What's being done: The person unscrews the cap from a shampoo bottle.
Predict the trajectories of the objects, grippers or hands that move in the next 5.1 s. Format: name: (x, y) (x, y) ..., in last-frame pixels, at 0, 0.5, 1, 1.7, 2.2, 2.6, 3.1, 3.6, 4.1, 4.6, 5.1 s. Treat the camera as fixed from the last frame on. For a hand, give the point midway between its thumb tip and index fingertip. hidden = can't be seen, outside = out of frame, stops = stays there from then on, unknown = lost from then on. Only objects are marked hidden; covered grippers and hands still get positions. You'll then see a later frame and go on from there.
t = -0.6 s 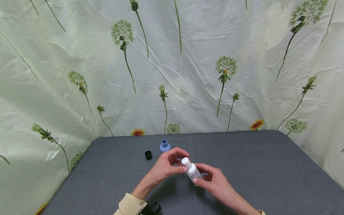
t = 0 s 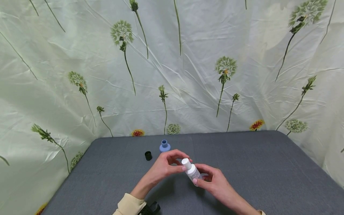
white bottle cap: (187, 163) (186, 163) (186, 164) (186, 164) (186, 164) (185, 164) (185, 164) (186, 164) (185, 163) (183, 160) (180, 158)
left hand: (187, 164) (188, 164) (187, 163) (187, 164) (187, 165) (186, 165) (188, 164) (187, 164) (185, 163) (183, 160) (181, 158)

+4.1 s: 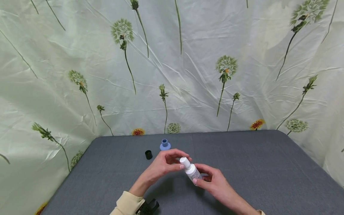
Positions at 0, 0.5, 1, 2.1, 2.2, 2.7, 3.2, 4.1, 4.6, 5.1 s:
white shampoo bottle: (193, 174) (193, 174) (194, 173) (195, 171) (195, 171) (195, 171) (195, 170) (199, 167) (204, 163) (211, 159)
white bottle cap: (185, 162) (183, 159) (181, 157) (182, 157) (182, 157) (182, 159) (184, 161) (187, 164) (193, 159) (195, 157)
left hand: (185, 162) (184, 159) (181, 157) (182, 157) (183, 158) (183, 159) (184, 162) (188, 165) (194, 161) (196, 159)
right hand: (189, 173) (190, 173) (190, 173) (192, 171) (191, 171) (192, 170) (192, 170) (196, 166) (202, 163) (209, 158)

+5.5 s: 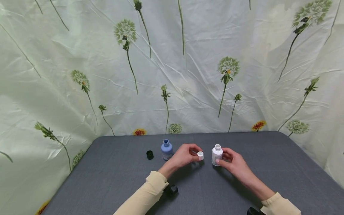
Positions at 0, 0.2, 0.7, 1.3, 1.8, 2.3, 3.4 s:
white shampoo bottle: (217, 156) (219, 155) (222, 153) (225, 150) (227, 150) stops
white bottle cap: (200, 155) (202, 155) (206, 154) (209, 153) (210, 154) stops
left hand: (202, 158) (203, 157) (206, 156) (209, 155) (210, 155) stops
right hand: (215, 156) (217, 154) (221, 153) (224, 150) (226, 150) stops

